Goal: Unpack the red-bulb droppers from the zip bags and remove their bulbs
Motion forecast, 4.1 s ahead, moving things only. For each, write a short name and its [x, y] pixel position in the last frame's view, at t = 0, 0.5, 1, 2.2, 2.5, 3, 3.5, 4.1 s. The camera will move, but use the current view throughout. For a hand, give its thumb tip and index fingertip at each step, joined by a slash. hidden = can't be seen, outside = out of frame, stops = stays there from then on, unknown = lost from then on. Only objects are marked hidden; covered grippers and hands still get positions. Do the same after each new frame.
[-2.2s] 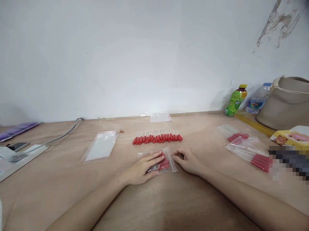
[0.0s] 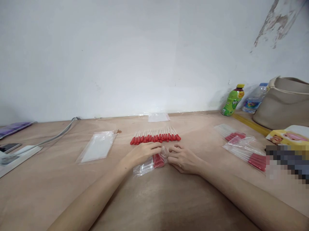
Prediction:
pair of red-bulb droppers: hidden hidden hidden [162, 156] [169, 154] [174, 121] [152, 135] hidden
left hand: [157, 152]/[161, 154] [156, 166]/[160, 152] [156, 169]/[158, 152] [156, 167]/[159, 153] [156, 167]/[159, 154] [157, 167]/[159, 155] [157, 167]/[160, 157] [158, 171]/[160, 155]
right hand: [170, 162]/[169, 164] [167, 158]/[164, 159] [164, 166]/[166, 164] [167, 158]/[169, 157] [173, 150]/[172, 149] [180, 122]/[178, 119] [151, 136]/[150, 136] [171, 157]/[169, 157]

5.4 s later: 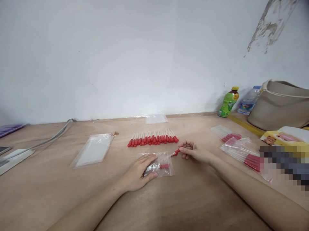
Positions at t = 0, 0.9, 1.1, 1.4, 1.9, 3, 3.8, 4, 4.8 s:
red-bulb dropper: [174, 154] [171, 135] [173, 136] [172, 136] [173, 136] hidden hidden hidden hidden
red-bulb dropper: hidden [170, 160] [170, 160] [170, 160] [170, 160] [174, 134] [174, 136] [174, 136] hidden
red-bulb dropper: [160, 167] [160, 167] [160, 167] [160, 167] [160, 167] [160, 167] [167, 165] [182, 150] hidden
left hand: [156, 174]/[159, 157] [156, 174]/[160, 159] [156, 175]/[160, 159] [156, 175]/[160, 159] [156, 175]/[160, 159] [156, 177]/[159, 160] [157, 177]/[160, 159] [156, 176]/[159, 159] [157, 182]/[161, 164]
right hand: [180, 148]/[181, 147] [174, 139]/[173, 137] [178, 141]/[177, 139] [175, 138]/[175, 139] [176, 147]/[175, 145] [174, 133]/[175, 135] [173, 166]/[174, 165] [187, 146]/[188, 145] [174, 156]/[174, 157]

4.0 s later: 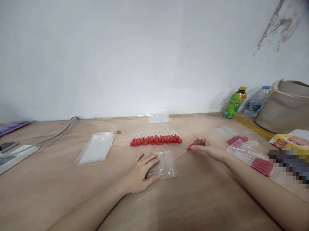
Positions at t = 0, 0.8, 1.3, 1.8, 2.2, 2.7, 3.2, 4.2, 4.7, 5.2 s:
clear zip bag: [159, 166] [159, 167] [157, 171] [139, 159] [96, 148] [81, 162] stops
clear zip bag: [252, 158] [252, 158] [252, 158] [252, 158] [257, 158] [263, 157] hidden [166, 165] [167, 162] [168, 162]
left hand: [159, 177]/[162, 160] [160, 183]/[164, 164] [154, 161]/[158, 159] [136, 150]/[133, 149] [89, 148]/[92, 147] [116, 149]/[116, 145] [141, 159]/[143, 155] [156, 163]/[150, 161] [156, 159]/[151, 154] [154, 161]/[149, 152]
right hand: [191, 148]/[192, 146] [177, 157]/[177, 158] [178, 184]/[169, 174] [222, 139]/[221, 137] unknown

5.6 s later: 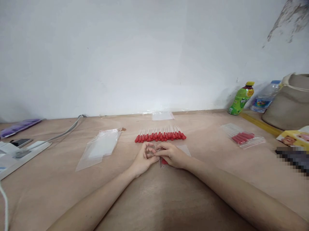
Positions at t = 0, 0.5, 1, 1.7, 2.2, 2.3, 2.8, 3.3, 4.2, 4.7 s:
small bunch of red-bulb droppers: hidden hidden hidden hidden hidden hidden hidden [170, 159] [168, 158] [161, 155]
left hand: [160, 157]/[154, 147] [161, 157]/[157, 146] [158, 154]/[155, 147] [154, 155]/[155, 153] [154, 158]/[161, 154] [155, 158]/[163, 156] [160, 161]/[164, 151] [160, 158]/[165, 155] [163, 161]/[168, 157] [158, 158]/[162, 153]
right hand: [159, 156]/[153, 157] [159, 155]/[155, 156] [160, 153]/[157, 155] [161, 155]/[160, 156] [178, 166]/[175, 157] [179, 167]/[175, 155] [180, 161]/[177, 152] [181, 160]/[179, 157] [178, 161]/[174, 157] [181, 162]/[174, 152]

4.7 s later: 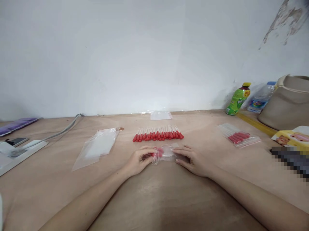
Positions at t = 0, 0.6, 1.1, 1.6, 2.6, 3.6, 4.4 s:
small bunch of red-bulb droppers: [158, 155] [132, 125] [146, 133] [143, 136] [140, 136] stops
left hand: [156, 157]/[160, 152] [129, 129]/[129, 126] [146, 134]/[146, 135] [144, 135]/[143, 135] [140, 134]/[140, 132] [148, 150]/[148, 150] [156, 164]/[156, 148]

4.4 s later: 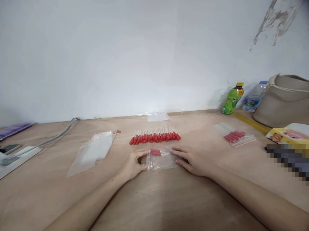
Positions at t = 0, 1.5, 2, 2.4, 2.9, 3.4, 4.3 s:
pair of red-bulb droppers: [160, 153] [142, 152] [138, 128] [153, 132] [139, 131] [141, 135] hidden
left hand: [153, 167]/[154, 150] [135, 151]/[136, 149] [143, 127]/[144, 126] [159, 131]/[160, 129] [140, 132]/[141, 131] [146, 138]/[143, 133] [151, 173]/[158, 159]
right hand: [177, 161]/[170, 152] [177, 161]/[170, 155] [177, 161]/[170, 155] [177, 161]/[170, 155] [177, 161]/[170, 155] [177, 161]/[170, 155] [181, 171]/[172, 156]

